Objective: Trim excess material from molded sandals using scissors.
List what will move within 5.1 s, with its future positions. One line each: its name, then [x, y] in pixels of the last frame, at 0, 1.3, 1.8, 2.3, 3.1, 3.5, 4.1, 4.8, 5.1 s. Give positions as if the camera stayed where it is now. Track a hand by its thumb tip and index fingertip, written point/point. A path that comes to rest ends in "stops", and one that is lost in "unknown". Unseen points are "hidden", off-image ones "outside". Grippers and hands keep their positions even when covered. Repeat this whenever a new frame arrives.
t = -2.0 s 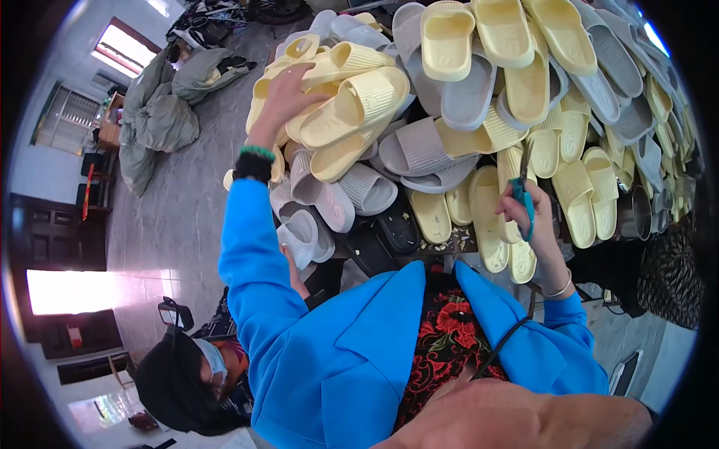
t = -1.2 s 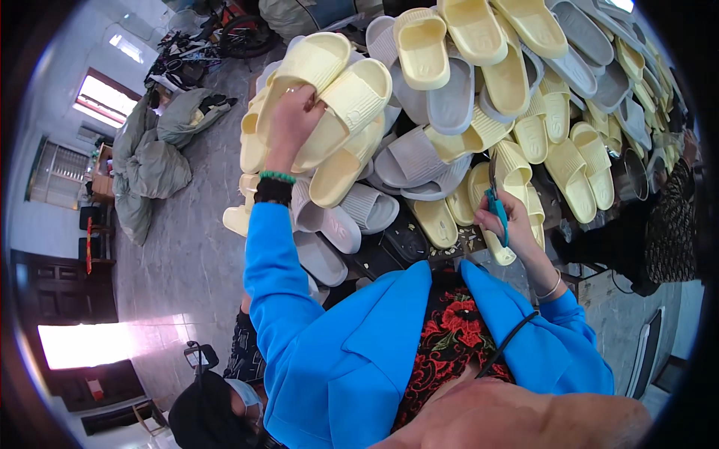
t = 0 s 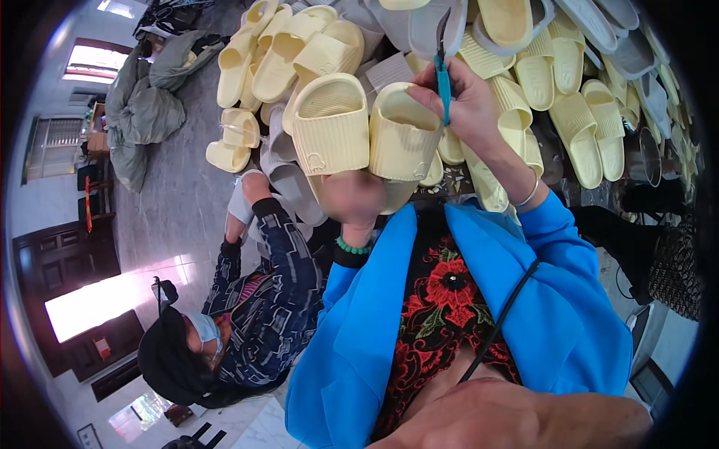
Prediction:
teal-handled scissors: [442, 70] [425, 117] [437, 99] [444, 107] [483, 136] [475, 139] [477, 142] [488, 142] [487, 141]
yellow ribbed slide sandal: [402, 144] [414, 160] [423, 154] [427, 157] [428, 160] [430, 167] [435, 170] [439, 170] [441, 170]
yellow ribbed slide sandal: [331, 140] [356, 153] [369, 143] [375, 139] stops
left hand: [375, 160]/[358, 143] [389, 179]/[383, 173] [393, 187]/[389, 170] [423, 140]/[415, 119] [418, 138]/[410, 126] [422, 147]/[416, 134] [431, 150]/[425, 138] [435, 151]/[434, 134] [438, 152]/[436, 134]
right hand: [412, 90]/[421, 80] [433, 126]/[440, 111] [428, 113]/[432, 106] [431, 120]/[434, 111] [499, 152]/[514, 131] [495, 152]/[507, 131] [492, 155]/[508, 133] [502, 154]/[522, 133] [498, 155]/[520, 133]

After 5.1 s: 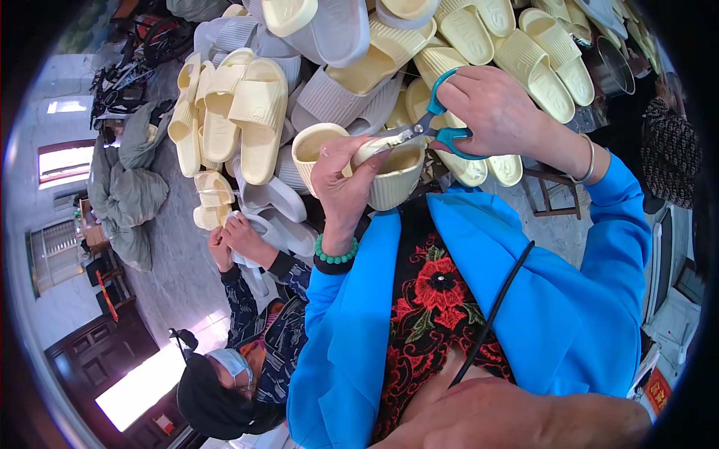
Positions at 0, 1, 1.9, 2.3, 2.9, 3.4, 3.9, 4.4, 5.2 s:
teal-handled scissors: [426, 126] [425, 123] [419, 130] [414, 127] [420, 97] [411, 120] [408, 125] [419, 98] [416, 88]
yellow ribbed slide sandal: [392, 173] [388, 173] [383, 177] [385, 179] [369, 169] [370, 169] [374, 173] [377, 169] [395, 147]
yellow ribbed slide sandal: [313, 152] [313, 152] [313, 152] [313, 152] [313, 152] [313, 152] [313, 152] [313, 152] [333, 178]
left hand: [383, 157]/[373, 140] [385, 155]/[377, 138] [379, 158]/[372, 139] [379, 158]/[371, 140] [347, 151]/[334, 138] [353, 154]/[340, 141] [362, 154]/[347, 140] [364, 154]/[351, 140] [354, 137]/[342, 118]
right hand: [444, 135]/[456, 103] [446, 129]/[456, 100] [436, 159]/[448, 111] [433, 145]/[446, 104] [432, 125]/[451, 90] [434, 130]/[446, 98] [429, 134]/[447, 102] [438, 119]/[457, 91] [410, 126]/[412, 110]

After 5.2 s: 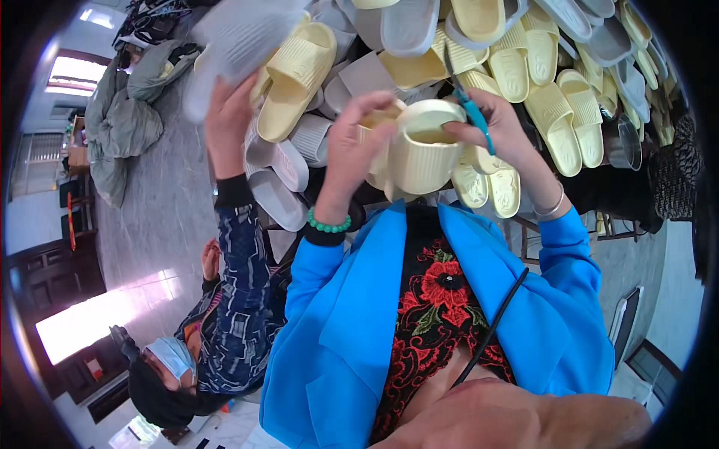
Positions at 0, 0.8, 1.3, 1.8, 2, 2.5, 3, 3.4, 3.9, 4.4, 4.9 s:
teal-handled scissors: [464, 99] [507, 62] [490, 66] [482, 65] [476, 67] [467, 68] [461, 84] [474, 94] [447, 109] [481, 119] [465, 104]
yellow ribbed slide sandal: [426, 146] [453, 126] [444, 118] [435, 119] [432, 120] [418, 125] [408, 128] [407, 122] [410, 144] [407, 141] [392, 124]
yellow ribbed slide sandal: [380, 146] [377, 113] [354, 115] [352, 128] [349, 128] [356, 138] [356, 71] stops
left hand: [395, 122]/[388, 101] [383, 151]/[376, 129] [356, 153]/[346, 132] [340, 148]/[339, 134] [335, 146]/[336, 133] [343, 152]/[341, 142] [380, 167]/[387, 158] [396, 136]/[398, 118] [419, 150]/[419, 132] [428, 158]/[431, 127] [404, 136]/[399, 113]
right hand: [447, 131]/[453, 117] [482, 89]/[482, 75] [471, 89]/[472, 79] [459, 82]/[467, 85] [455, 86]/[463, 86] [443, 82]/[457, 93] [434, 96]/[446, 100] [452, 101]/[463, 100] [435, 126]/[445, 115] [454, 141]/[463, 128] [435, 120]/[445, 109]

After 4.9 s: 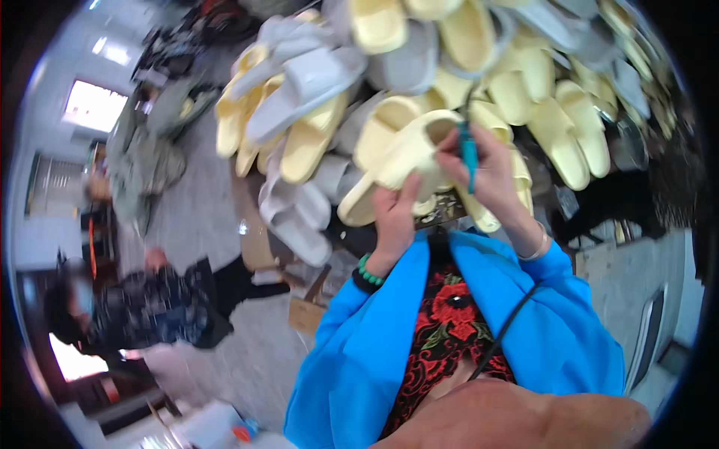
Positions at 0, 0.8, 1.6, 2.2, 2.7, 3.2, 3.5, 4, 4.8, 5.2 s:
teal-handled scissors: [466, 139] [451, 140] [449, 168] [443, 179] [438, 197] [435, 202] [436, 193] [441, 180] [435, 169] [436, 170]
yellow ribbed slide sandal: [402, 164] [404, 162] [394, 146] [399, 163] [402, 177] [402, 180] [401, 171] [401, 156] stops
left hand: [414, 174]/[409, 152] [398, 174]/[394, 157] [380, 161]/[377, 138] unknown
right hand: [440, 158]/[448, 146] [443, 160]/[452, 145] [450, 198]/[476, 170] [440, 209]/[465, 182] [437, 229]/[464, 204] [429, 236]/[461, 205] [431, 223]/[464, 200] [436, 215]/[465, 188] [430, 202]/[461, 176] [433, 195]/[464, 178]

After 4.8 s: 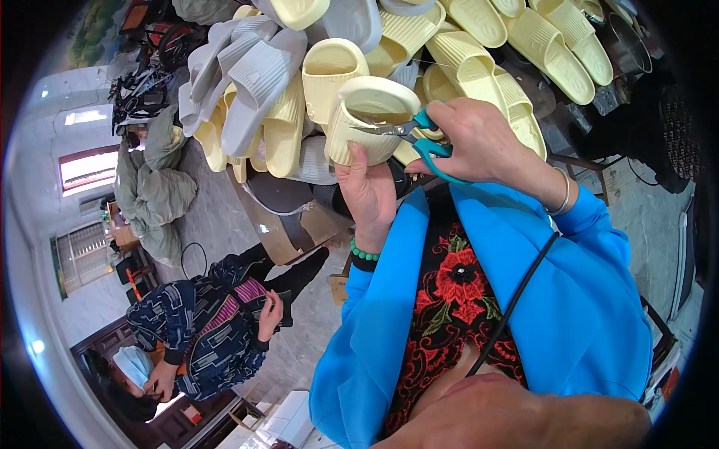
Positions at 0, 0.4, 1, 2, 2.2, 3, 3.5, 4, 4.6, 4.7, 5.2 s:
teal-handled scissors: [411, 128] [414, 128] [424, 124] [424, 126] [435, 113] [454, 53] [427, 67] [439, 58] [447, 89] [447, 99] [452, 119]
yellow ribbed slide sandal: [370, 120] [372, 120] [373, 119] [377, 122] [373, 124] [368, 141] [371, 173] [368, 177] [336, 196] [336, 201] [325, 209]
yellow ribbed slide sandal: [331, 74] [331, 74] [331, 74] [331, 74] [331, 74] [331, 74] [347, 136] [330, 126] [321, 155] [315, 167] [316, 174]
left hand: [352, 145]/[344, 115] [353, 144]/[345, 115] [354, 146]/[348, 118] [361, 149]/[352, 119] [360, 149]/[352, 118] [387, 156]/[375, 134] [393, 184]/[385, 162] [385, 176]/[379, 164] [364, 210]/[354, 197] [357, 212]/[346, 201] [342, 223]/[328, 212]
right hand: [416, 166]/[444, 127] [419, 156]/[449, 127] [429, 165]/[458, 128] [427, 151]/[455, 127] [428, 149]/[459, 122] [436, 80]/[450, 66] [412, 100]/[419, 88] [418, 90]/[425, 79] [422, 112]/[431, 99] [421, 125]/[428, 112] [424, 137]/[435, 127]

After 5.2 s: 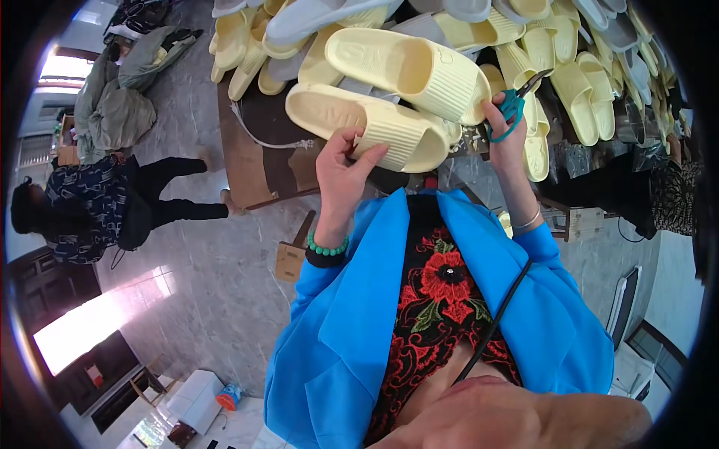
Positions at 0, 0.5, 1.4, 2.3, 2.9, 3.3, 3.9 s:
teal-handled scissors: [515, 99] [520, 104] [535, 97] [526, 119] [534, 119] [535, 115] [509, 127]
yellow ribbed slide sandal: [367, 127] [365, 122] [410, 126] [390, 84] [405, 82] [409, 82] [416, 77]
yellow ribbed slide sandal: [410, 72] [413, 65] [439, 73] [450, 73] [477, 56] [480, 66] [467, 97]
left hand: [380, 149]/[369, 133] [382, 145]/[369, 134] [408, 137]/[379, 99] [423, 133]/[420, 110] [444, 142]/[456, 125] [439, 153]/[465, 129] [432, 140]/[452, 122]
right hand: [485, 103]/[495, 99] [483, 107]/[496, 102] [514, 98]/[510, 96] [503, 121]/[505, 118] [508, 122]/[516, 113] [510, 118]/[511, 106] [486, 126]/[491, 127]

